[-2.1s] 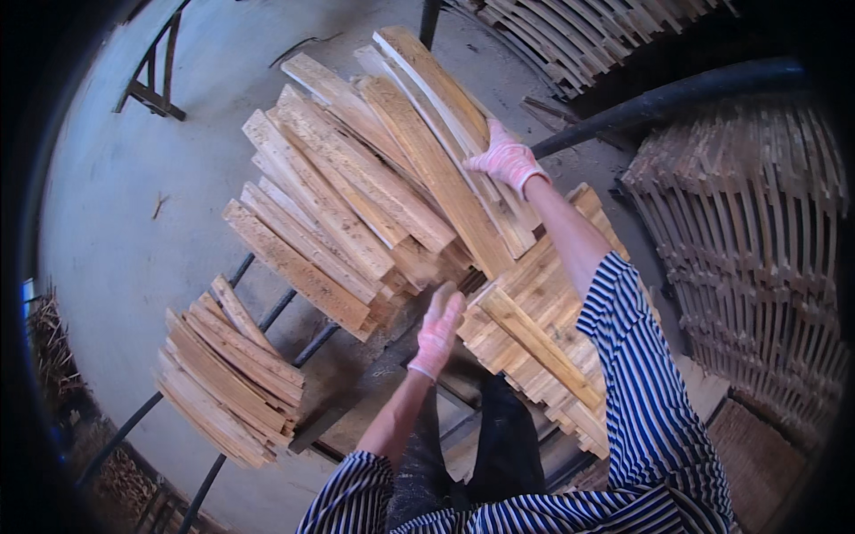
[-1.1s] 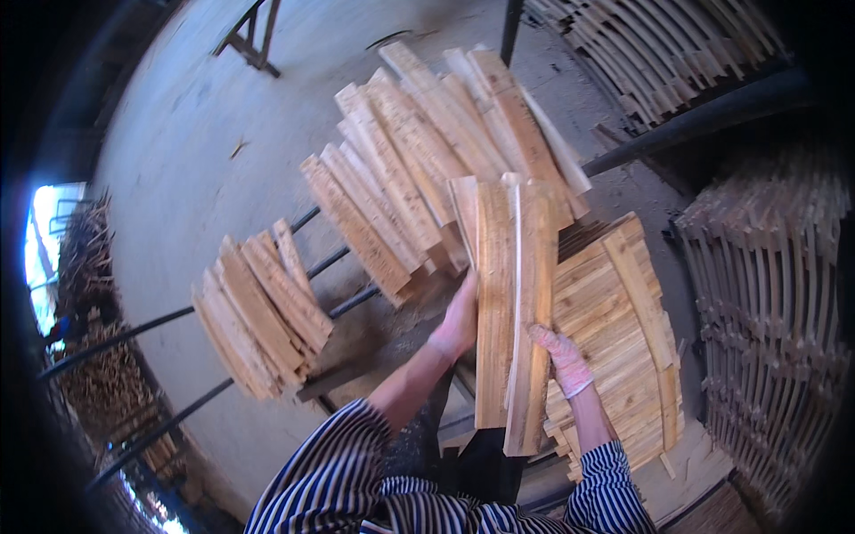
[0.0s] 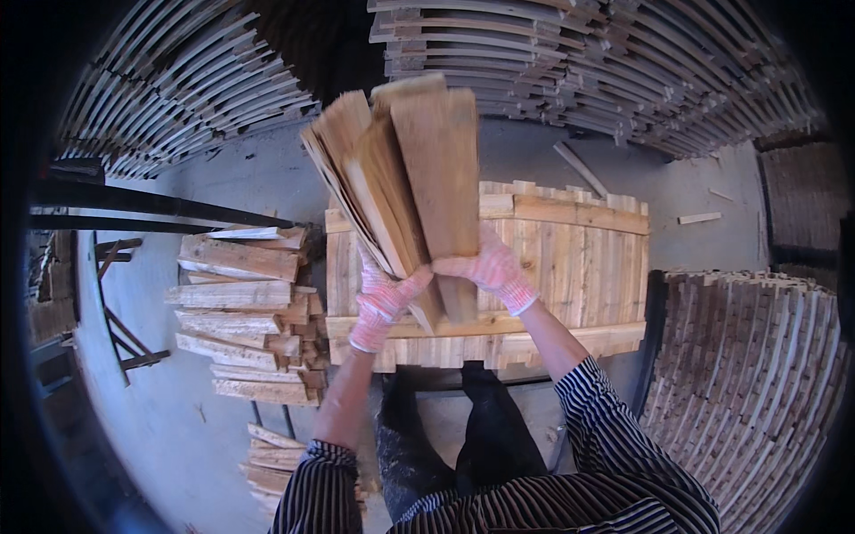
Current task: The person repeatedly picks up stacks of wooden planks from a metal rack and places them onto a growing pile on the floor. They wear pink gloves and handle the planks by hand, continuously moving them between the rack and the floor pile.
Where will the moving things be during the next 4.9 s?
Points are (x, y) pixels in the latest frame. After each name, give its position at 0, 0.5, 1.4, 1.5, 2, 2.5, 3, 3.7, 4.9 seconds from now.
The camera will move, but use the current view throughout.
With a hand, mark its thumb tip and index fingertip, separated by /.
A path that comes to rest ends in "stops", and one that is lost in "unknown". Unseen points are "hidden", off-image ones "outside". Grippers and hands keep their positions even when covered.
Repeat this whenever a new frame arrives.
bundle of wooden planks: (407, 200) (379, 271) (371, 272) (371, 270) (381, 270) (389, 280) (396, 258) stops
bundle of long wooden planks: hidden hidden hidden hidden hidden hidden hidden (223, 294) (255, 352)
left hand: (427, 268)/(400, 234) (387, 264)/(369, 258) (349, 261)/(327, 245) (344, 262)/(323, 245) (350, 260)/(334, 238) (345, 280)/(346, 260) (327, 268)/(320, 258) (263, 314)/(255, 330) (264, 378)/(278, 366)
right hand: (431, 271)/(460, 217) (515, 267)/(543, 254) (411, 283)/(434, 252) (473, 271)/(499, 242) (405, 267)/(427, 239) (456, 277)/(481, 253) (306, 288)/(306, 252) (290, 279)/(270, 255) (314, 413)/(314, 357)

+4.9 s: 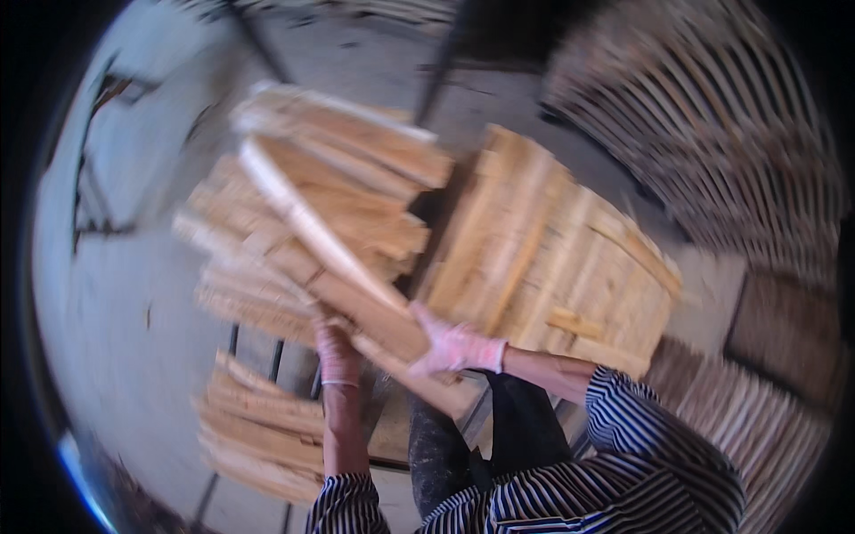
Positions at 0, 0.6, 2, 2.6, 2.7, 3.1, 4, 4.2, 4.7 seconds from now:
bundle of long wooden planks: (341, 274) (462, 282) (351, 138) stops
bundle of wooden planks: (263, 247) (263, 247) (263, 243) (273, 300) (294, 305) (298, 280) (349, 353) (378, 301) (538, 272)
left hand: (330, 311)/(346, 299) (457, 301)/(452, 286) (315, 262)/(319, 263) (320, 333)/(322, 327) (328, 335)/(342, 328) (325, 306)/(345, 289) (425, 403)/(418, 372) (504, 404)/(478, 363) (524, 321)/(517, 287)
right hand: (419, 376)/(423, 305) (498, 368)/(503, 301) (322, 264)/(318, 215) (373, 341)/(361, 297) (362, 350)/(363, 322) (358, 309)/(364, 254) (425, 392)/(410, 348) (487, 356)/(448, 298) (568, 308)/(573, 250)

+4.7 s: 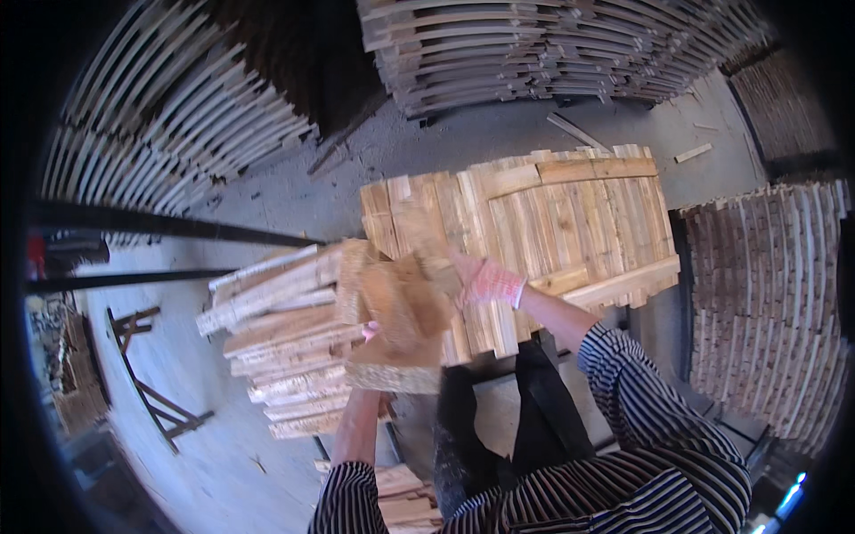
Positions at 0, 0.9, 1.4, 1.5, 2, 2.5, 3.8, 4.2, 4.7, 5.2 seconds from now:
bundle of wooden planks: (398, 307) (566, 241) (450, 265) (449, 264) (466, 260) (466, 261) (532, 240) (530, 239) (523, 244) (516, 228)
bundle of wooden planks: hidden hidden hidden hidden hidden hidden hidden hidden (302, 318) (288, 333)
left hand: (426, 346)/(411, 320) (587, 240)/(577, 243) (466, 266)/(459, 265) (461, 267)/(455, 267) (478, 267)/(477, 268) (478, 241)/(484, 251) (364, 272)/(360, 281) (372, 274)/(371, 280) (392, 265)/(372, 276) (327, 312)/(343, 334)
right hand: (441, 317)/(431, 258) (618, 227)/(636, 210) (591, 241)/(599, 212) (584, 242)/(593, 213) (482, 277)/(499, 242) (510, 272)/(523, 241) (570, 228)/(581, 213) (618, 219)/(631, 203) (576, 225)/(586, 206) (535, 257)/(541, 231)

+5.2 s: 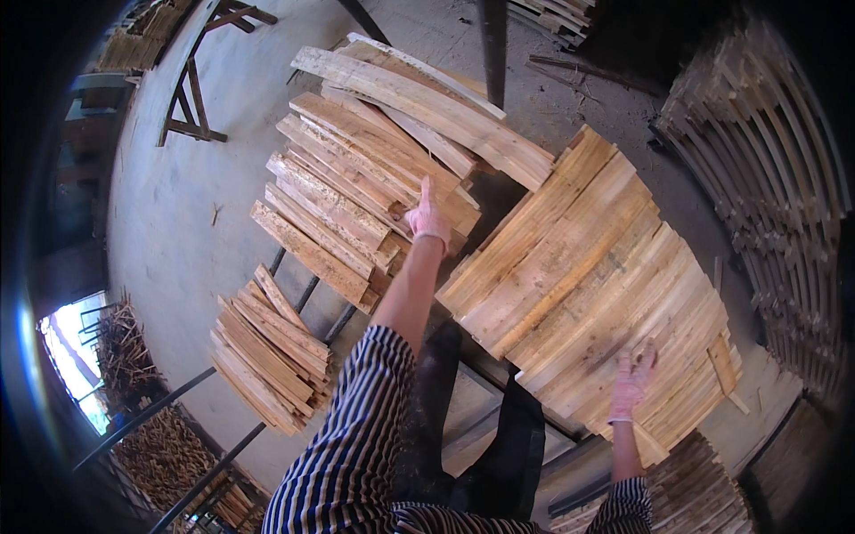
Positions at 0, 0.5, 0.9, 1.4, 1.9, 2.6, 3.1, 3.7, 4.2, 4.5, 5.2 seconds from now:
bundle of wooden planks: (381, 154) (360, 172) (370, 278) (484, 185) (701, 329) (678, 392) (670, 381) (670, 371) (676, 370) stops
small bundle of wooden planks: hidden hidden hidden hidden hidden hidden hidden hidden (407, 177) (398, 159) (378, 249)
left hand: (436, 178)/(419, 208) (416, 199)/(414, 210) (387, 313)/(420, 317) (479, 255)/(507, 217) (682, 329)/(670, 307) (702, 355)/(683, 355) (682, 327)/(670, 345) (648, 393)/(677, 349) (452, 225)/(431, 228) (471, 194)/(424, 223) (436, 367)/(433, 343)
right hand: (628, 353)/(652, 341) (456, 258)/(484, 213) (413, 307)/(428, 294) (526, 371)/(596, 262) (645, 375)/(678, 347) (671, 396)/(690, 385) (677, 395)/(694, 393) (674, 394)/(693, 391) (665, 384)/(687, 378) (586, 360)/(612, 332) (385, 295)/(403, 274)

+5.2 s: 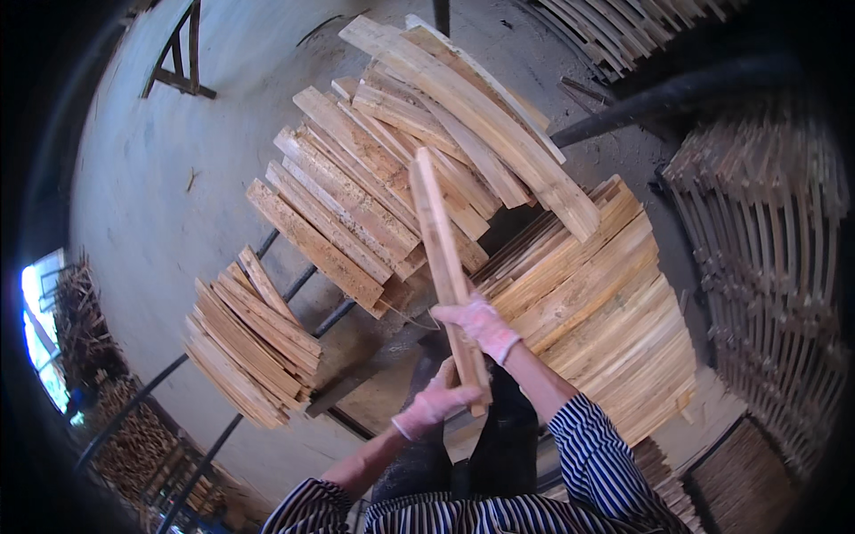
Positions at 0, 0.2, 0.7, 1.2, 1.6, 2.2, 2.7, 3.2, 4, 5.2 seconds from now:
small bundle of wooden planks: (448, 274) (503, 256) (521, 272) (526, 293) (497, 254) (494, 308) (702, 356) (704, 375) (661, 417) (651, 418)
small bundle of wooden planks: (374, 167) (374, 167) (393, 162) (396, 162) (407, 217) (435, 384) (763, 347) (713, 380) (634, 390) (647, 406)
left hand: (478, 384)/(465, 357) (445, 294)/(442, 287) (444, 202)/(419, 231) (430, 162)/(384, 181) (427, 233)/(425, 224) (474, 355)/(462, 325) (620, 402)/(630, 339) (690, 393)/(697, 361) (660, 372)/(647, 362) (667, 385)/(656, 381)
right hand: (433, 312)/(444, 288) (497, 313)/(509, 282) (515, 359)/(540, 304) (525, 373)/(551, 318) (495, 337)/(530, 274) (499, 392)/(519, 299) (652, 451)/(712, 383) (661, 410)/(684, 382) (645, 425)/(659, 420) (654, 428)/(660, 422)

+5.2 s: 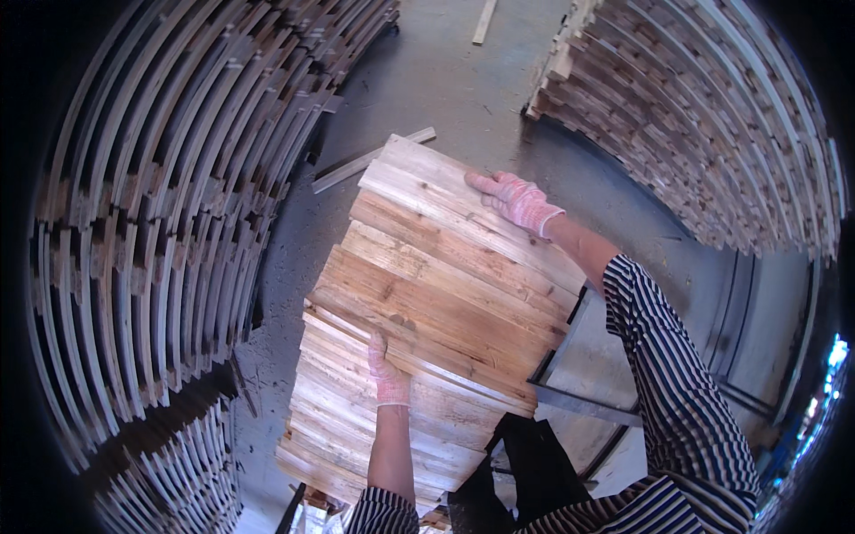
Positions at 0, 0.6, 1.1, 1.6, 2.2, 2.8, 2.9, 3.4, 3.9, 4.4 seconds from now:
bundle of long wooden planks: (313, 523) (313, 523) (313, 523) (313, 523) (313, 523) (313, 523) (313, 523) (318, 525) outside outside
small bundle of wooden planks: (468, 220) (439, 319) stops
long wooden plank: hidden (398, 393) (375, 431) (372, 436) (325, 418) (311, 413) (310, 424) (304, 428) stops
long wooden plank: hidden (433, 399) (541, 391) (504, 433) (401, 327) (344, 297) (345, 296) (331, 320) stops
left hand: (373, 333)/(390, 314) (398, 376)/(394, 357) (398, 452)/(353, 430) (399, 445)/(354, 429) (337, 432)/(302, 418) (327, 412)/(294, 397) (323, 423)/(285, 413) (312, 507)/(313, 497) outside outside
right hand: (484, 198)/(472, 182) (431, 429)/(432, 385) (535, 385)/(534, 376) (496, 434)/(497, 428) (451, 345)/(416, 296) (376, 287)/(323, 281) (380, 288)/(324, 281) (374, 434)/(326, 426) outside outside

